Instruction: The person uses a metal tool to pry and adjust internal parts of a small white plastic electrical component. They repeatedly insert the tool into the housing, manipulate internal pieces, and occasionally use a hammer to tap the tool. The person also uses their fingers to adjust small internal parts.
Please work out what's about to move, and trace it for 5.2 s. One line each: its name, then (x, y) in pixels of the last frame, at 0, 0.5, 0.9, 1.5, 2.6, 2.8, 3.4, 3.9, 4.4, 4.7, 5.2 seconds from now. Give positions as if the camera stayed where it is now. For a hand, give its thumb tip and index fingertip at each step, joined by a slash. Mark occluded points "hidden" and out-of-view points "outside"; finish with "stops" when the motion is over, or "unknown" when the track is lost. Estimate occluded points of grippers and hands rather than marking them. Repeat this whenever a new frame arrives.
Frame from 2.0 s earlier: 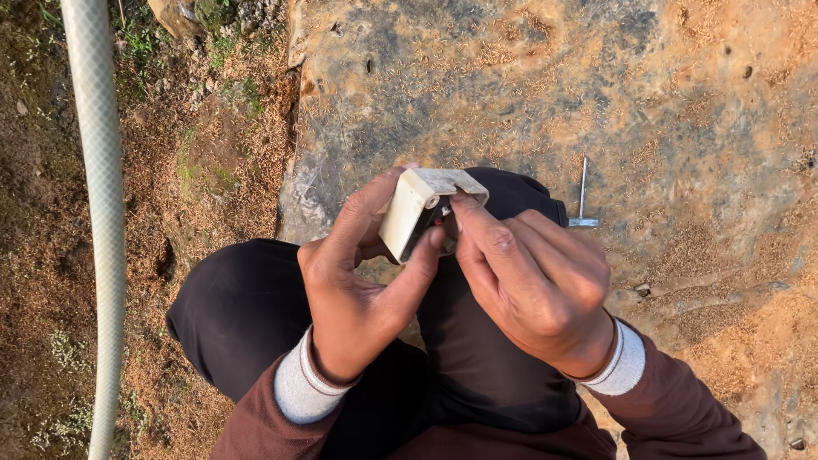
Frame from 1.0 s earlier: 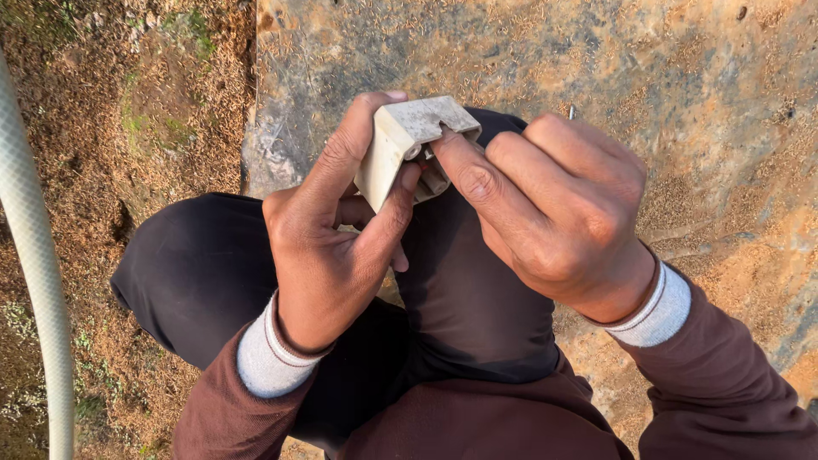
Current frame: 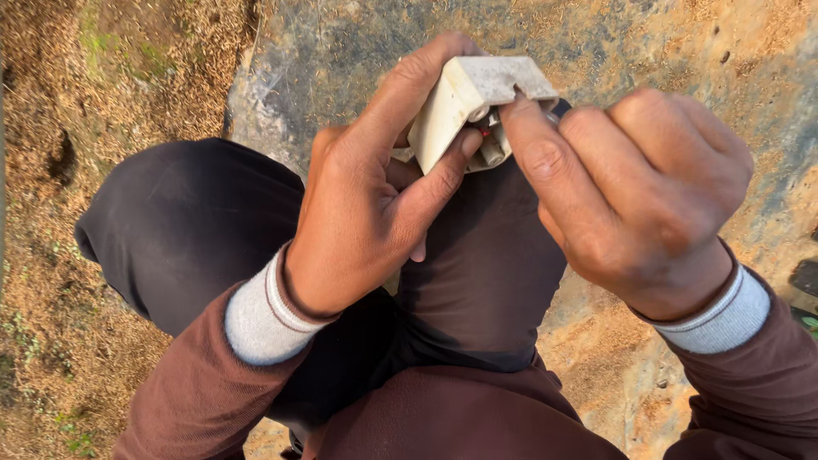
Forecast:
white plastic electrical housing: (478, 110) (478, 113) (462, 106) (464, 143) (460, 145) (459, 144) (460, 145) (445, 143) (443, 134) (434, 130) (446, 136)
thin metal prying tool: hidden hidden hidden hidden hidden hidden hidden hidden hidden (485, 132) (510, 154)
left hand: (467, 147)/(455, 43) (462, 146)/(454, 50) (452, 143)/(435, 23) (458, 176)/(476, 88) (467, 163)/(478, 119) (471, 163)/(477, 122) (453, 176)/(479, 121) (448, 162)/(467, 121) (455, 151)/(463, 101) (441, 146)/(455, 97) (449, 153)/(463, 95)
right hand: (555, 142)/(518, 105) (562, 131)/(513, 100) (555, 135)/(514, 105) (547, 189)/(503, 147) (532, 186)/(491, 144) (529, 177)/(489, 143) (517, 174)/(492, 146) (513, 178)/(485, 149) (521, 142)/(475, 124) (504, 141)/(513, 134) (491, 163)/(531, 150)

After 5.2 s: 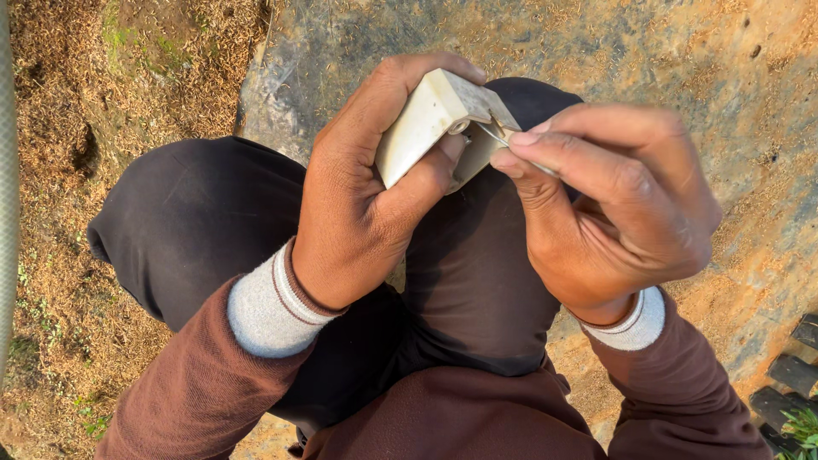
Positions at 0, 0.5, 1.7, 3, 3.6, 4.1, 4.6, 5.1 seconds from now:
white plastic electrical housing: (444, 129) (438, 133) (434, 141) (454, 153) (473, 156) (472, 135) (455, 129) (454, 125)
thin metal prying tool: (511, 148) (501, 156) (487, 152) (587, 210) (556, 225) (519, 193) (483, 155) (476, 149)
left hand: (448, 146)/(461, 86) (443, 148)/(457, 93) (433, 148)/(453, 101) (451, 166)/(462, 101) (461, 168)/(474, 99) (466, 156)/(465, 81) (463, 148)/(448, 76) (456, 139)/(432, 63)
right hand: (492, 157)/(532, 145) (482, 151)/(509, 135) (465, 147)/(500, 139) (561, 202)/(571, 182) (543, 212)/(593, 198) (523, 185)/(559, 178) (481, 160)/(514, 150) (489, 151)/(504, 136)

